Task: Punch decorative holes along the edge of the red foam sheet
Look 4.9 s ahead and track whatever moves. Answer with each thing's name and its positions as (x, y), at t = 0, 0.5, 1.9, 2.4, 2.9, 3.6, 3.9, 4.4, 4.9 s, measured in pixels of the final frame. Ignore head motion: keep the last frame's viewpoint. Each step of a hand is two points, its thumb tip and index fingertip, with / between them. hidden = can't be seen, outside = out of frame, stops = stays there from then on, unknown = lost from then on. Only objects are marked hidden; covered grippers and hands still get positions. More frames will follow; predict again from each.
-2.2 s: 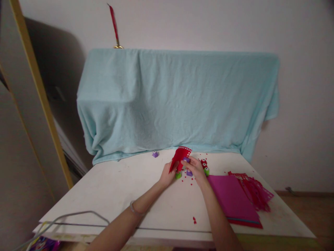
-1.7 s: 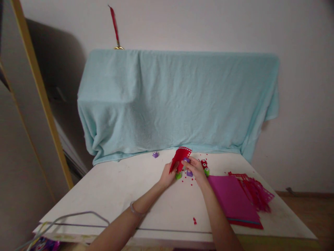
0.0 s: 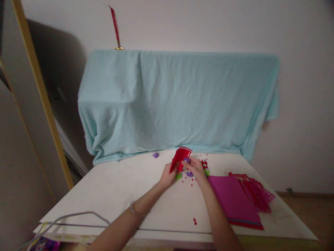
purple craft punch: (187, 160) (187, 160) (189, 161) (191, 158) (195, 158) (195, 159) (195, 159) (194, 159) (190, 161)
right hand: (183, 163)/(184, 160) (183, 163)/(184, 160) (184, 162)/(186, 161) (188, 158)/(187, 156) (200, 154)/(191, 158) (202, 153)/(191, 160) (201, 153)/(191, 159) (198, 153)/(191, 161) (191, 156)/(191, 162)

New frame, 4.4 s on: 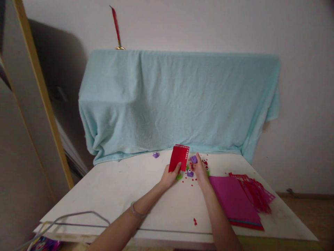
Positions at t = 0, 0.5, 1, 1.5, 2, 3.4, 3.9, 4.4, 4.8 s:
purple craft punch: (194, 160) (191, 161) (189, 160) (189, 159) stops
right hand: (198, 154)/(191, 161) (191, 156)/(191, 162) (190, 156)/(190, 159) (188, 158)/(188, 158) stops

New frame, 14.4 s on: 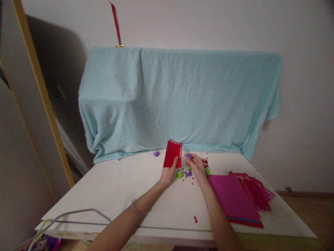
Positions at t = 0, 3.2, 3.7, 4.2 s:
purple craft punch: (189, 157) (183, 161) stops
right hand: (187, 158)/(188, 156) (183, 161)/(181, 160) (182, 162)/(181, 162) (180, 164)/(180, 163)

